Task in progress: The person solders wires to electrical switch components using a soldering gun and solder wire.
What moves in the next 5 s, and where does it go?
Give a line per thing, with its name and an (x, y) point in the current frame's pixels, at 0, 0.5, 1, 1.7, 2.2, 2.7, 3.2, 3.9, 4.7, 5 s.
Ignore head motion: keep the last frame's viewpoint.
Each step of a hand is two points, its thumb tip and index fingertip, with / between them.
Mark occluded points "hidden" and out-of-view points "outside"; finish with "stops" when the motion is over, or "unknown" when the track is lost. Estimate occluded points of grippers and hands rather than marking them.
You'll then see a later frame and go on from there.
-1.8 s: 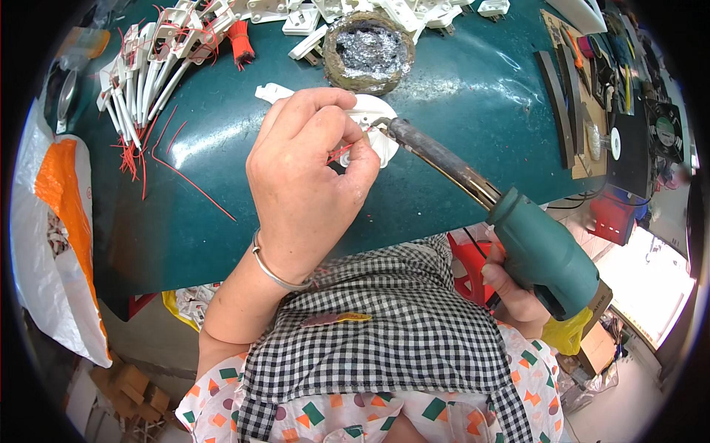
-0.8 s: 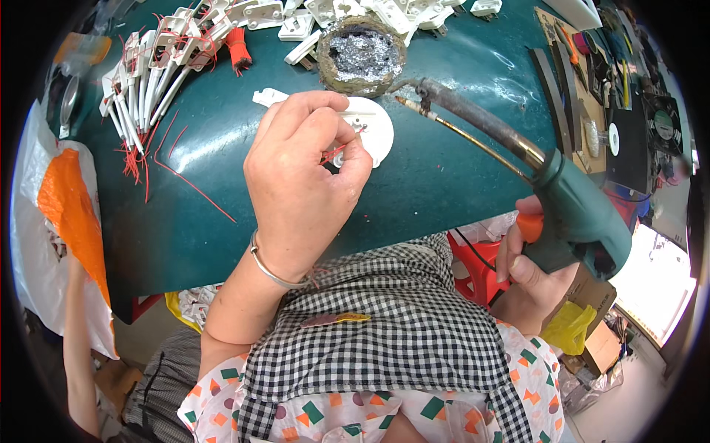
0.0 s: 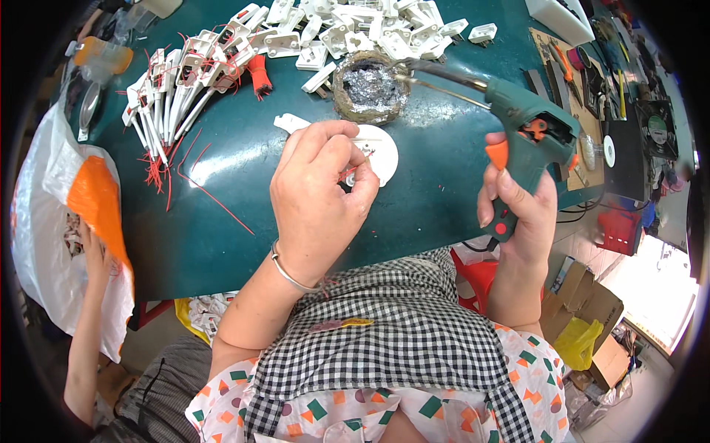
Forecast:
green soldering gun: (524, 124) (548, 150) (559, 169) (556, 176) (552, 169) (566, 166) (560, 150) (428, 135) (439, 102) (430, 121)
white switch housing with tube and red wires: (346, 179) (315, 177) (218, 193) (228, 190) stops
white plug cover plate: (372, 151) (372, 151) (259, 202) (254, 192) (252, 186) stops
white plug cover plate: (292, 124) (292, 124) (292, 124) (334, 142) (364, 149) stops
white switch housing with tube and red wires: hidden hidden hidden hidden hidden (209, 71) (155, 64) (362, 158) (372, 223) (373, 243)
left hand: (358, 161)/(355, 161) (340, 193)/(310, 144) (227, 207)/(221, 164) (343, 154)/(320, 155) (376, 189)/(369, 161) (206, 98)/(195, 83) (170, 75)/(159, 78) (368, 201)/(353, 133) (395, 248)/(385, 208) (403, 262)/(393, 204)
right hand: (504, 170)/(492, 137) (521, 200)/(516, 157) (526, 223)/(525, 172) (523, 232)/(527, 177) (521, 227)/(522, 174) (530, 223)/(535, 170) (504, 219)/(518, 157) (391, 169)/(406, 144) (387, 201)/(400, 124) (380, 220)/(395, 135)

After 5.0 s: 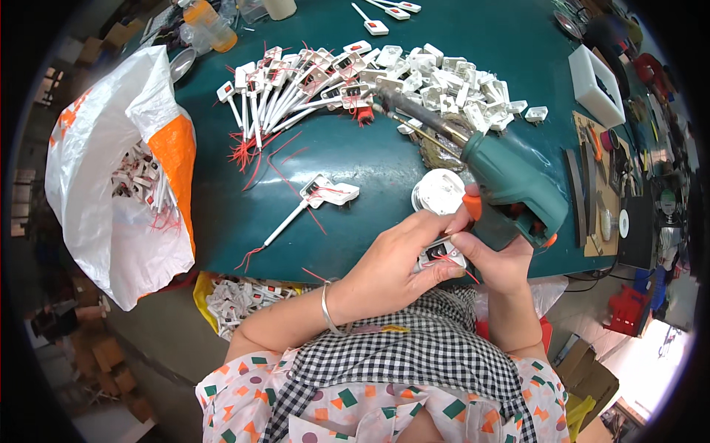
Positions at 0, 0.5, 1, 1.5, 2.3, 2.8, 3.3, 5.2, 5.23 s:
green soldering gun: (499, 174) (512, 172) (521, 192) (567, 236) (543, 292) (535, 289) (540, 290) (565, 276) (565, 276)
white switch housing with tube and red wires: (442, 255) (428, 223) (424, 224) (416, 181) (415, 181) (417, 180) stops
left hand: (460, 273)/(462, 229) (433, 237)/(425, 233) (436, 249)/(439, 236) (425, 196)/(425, 193) (426, 199)/(425, 196) (426, 197)/(425, 194) (429, 201)/(426, 196) (426, 193)/(427, 191) (425, 193)/(426, 192)
right hand: (453, 237)/(473, 179) (456, 230)/(484, 182) (448, 245)/(479, 190) (503, 264)/(530, 224) (491, 320)/(506, 285) (489, 309)/(499, 292) (488, 309)/(505, 289) (511, 305)/(532, 266) (515, 303)/(535, 265)

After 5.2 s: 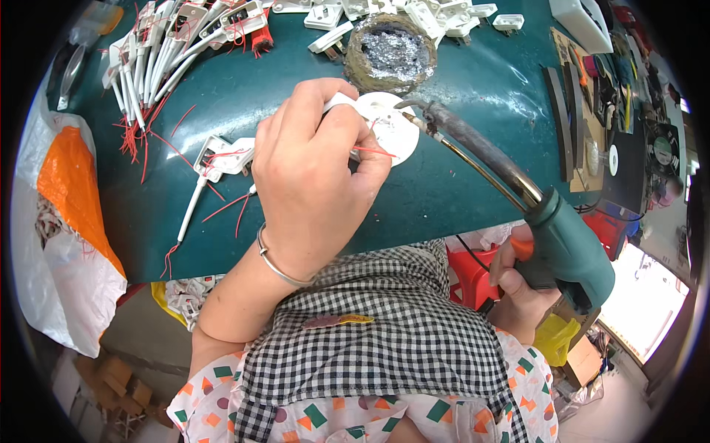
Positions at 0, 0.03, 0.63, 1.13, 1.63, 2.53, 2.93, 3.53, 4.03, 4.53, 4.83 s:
green soldering gun: (562, 238) (562, 238) (528, 241) (562, 241) (570, 238) (548, 237) (545, 234) (548, 230) stops
white switch housing with tube and red wires: (341, 112) (340, 111) (339, 112) (338, 111) (339, 114) (337, 121) (351, 146) (354, 151) stops
left hand: (356, 134)/(356, 133) (355, 134)/(354, 133) (359, 135)/(356, 130) (355, 133)/(355, 132) (364, 145)/(360, 132) (372, 129)/(371, 122) (372, 129)/(370, 125) (369, 132)/(368, 127) (375, 137)/(370, 135) (368, 132)/(369, 128) (373, 137)/(369, 134)
right hand: (493, 273)/(518, 219) (498, 271)/(521, 217) (462, 274)/(484, 236) (483, 278)/(511, 224) (505, 279)/(526, 222) (493, 279)/(520, 227) (491, 276)/(519, 229) (498, 272)/(529, 223) (501, 270)/(529, 228) (501, 270)/(530, 219) (501, 270)/(532, 218)

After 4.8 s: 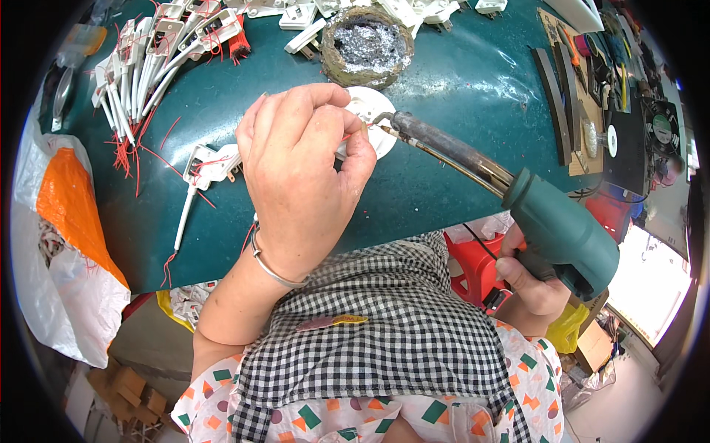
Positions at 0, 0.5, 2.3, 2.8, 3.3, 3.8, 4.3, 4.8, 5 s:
green soldering gun: (548, 221) (545, 218) (557, 209) (615, 138) outside (514, 34) (587, 84) (429, 55) (423, 44)
white plug cover plate: (368, 117) (368, 117) (368, 117) (368, 117) (368, 117) (368, 117) (365, 134) (198, 151) (187, 143)
white switch housing with tube and red wires: (339, 151) (338, 150) (339, 152) (339, 147) (338, 148) (301, 124) (332, 118) (174, 173) (169, 154)
white plug cover plate: hidden hidden hidden hidden hidden (474, 39) (434, 77) (356, 111) (356, 111)
left hand: (354, 133)/(348, 132) (353, 133)/(347, 132) (353, 135)/(347, 133) (346, 130)/(345, 127) (343, 131)/(345, 125) (333, 151)/(325, 130) (329, 139)/(318, 85) (172, 178)/(165, 141) (294, 139)/(298, 101)
right hand: (498, 261)/(527, 206) (496, 264)/(526, 203) (507, 260)/(534, 194) (524, 172)/(566, 107) (442, 16)/outside (483, 64)/(507, 34) (458, 117)/(525, 54) (393, 128)/(392, 94) (388, 127)/(387, 72)

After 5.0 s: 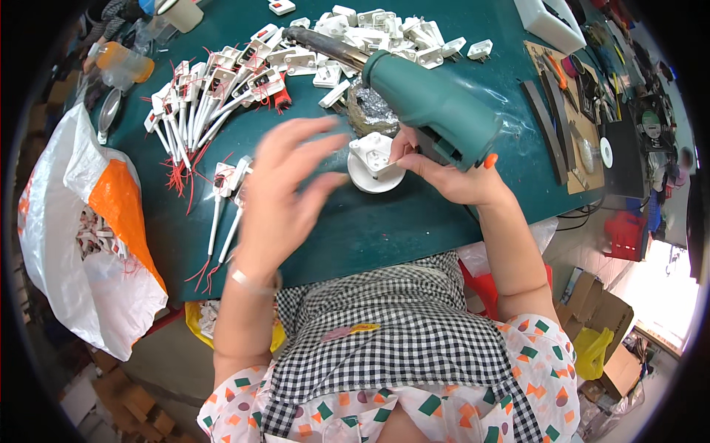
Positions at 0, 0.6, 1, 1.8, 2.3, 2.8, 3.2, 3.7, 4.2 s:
green soldering gun: (419, 97) (502, 112) (544, 138) (519, 138) (495, 103) (475, 129) (463, 143) (472, 133) (534, 221)
white switch housing with tube and red wires: (265, 84) (265, 84) (265, 84) (264, 87) (388, 182) (380, 196) (358, 211) (340, 208) (330, 162)
left hand: (329, 173)/(332, 145) (383, 172)/(382, 167) (391, 179)/(385, 160) (264, 87)/(274, 66) (390, 199)/(384, 184) (386, 206)/(373, 188) (392, 211)/(394, 198) (376, 205)/(368, 201) (358, 175)/(354, 167)
right hand: (399, 164)/(395, 122) (435, 173)/(453, 112) (466, 183)/(498, 125) (440, 191)/(474, 126) (404, 184)/(446, 109) (392, 204)/(432, 129) (387, 217)/(415, 146) (387, 206)/(412, 132) (472, 268)/(492, 205)

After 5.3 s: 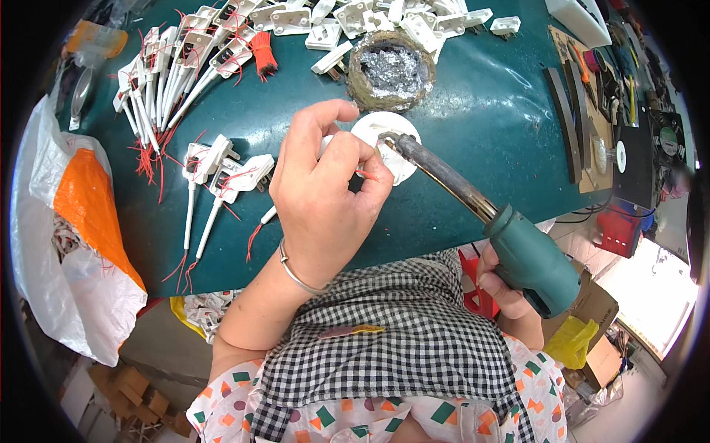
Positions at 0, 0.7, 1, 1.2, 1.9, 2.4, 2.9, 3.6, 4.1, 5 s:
green soldering gun: (525, 253) (529, 251) (529, 253) (527, 255) (545, 249) (568, 249) (560, 253) (546, 248) (549, 247) (555, 248)
white switch housing with tube and red wires: (330, 150) (331, 145) (333, 143) (332, 142) (341, 137) (340, 156) (345, 143) stops
left hand: (361, 153)/(359, 154) (367, 156)/(361, 157) (368, 157)/(362, 157) (364, 156)/(359, 157) (362, 152)/(361, 152) (367, 175)/(363, 155) (381, 152)/(383, 144) (375, 151)/(372, 147) (376, 151)/(371, 148) (377, 156)/(375, 152)
right hand: (477, 281)/(482, 262) (483, 281)/(487, 251) (501, 269)/(493, 251) (483, 262)/(489, 245) (488, 283)/(506, 233) (504, 285)/(520, 227) (504, 289)/(520, 233) (496, 277)/(511, 249) (513, 271)/(520, 253) (508, 285)/(525, 240)

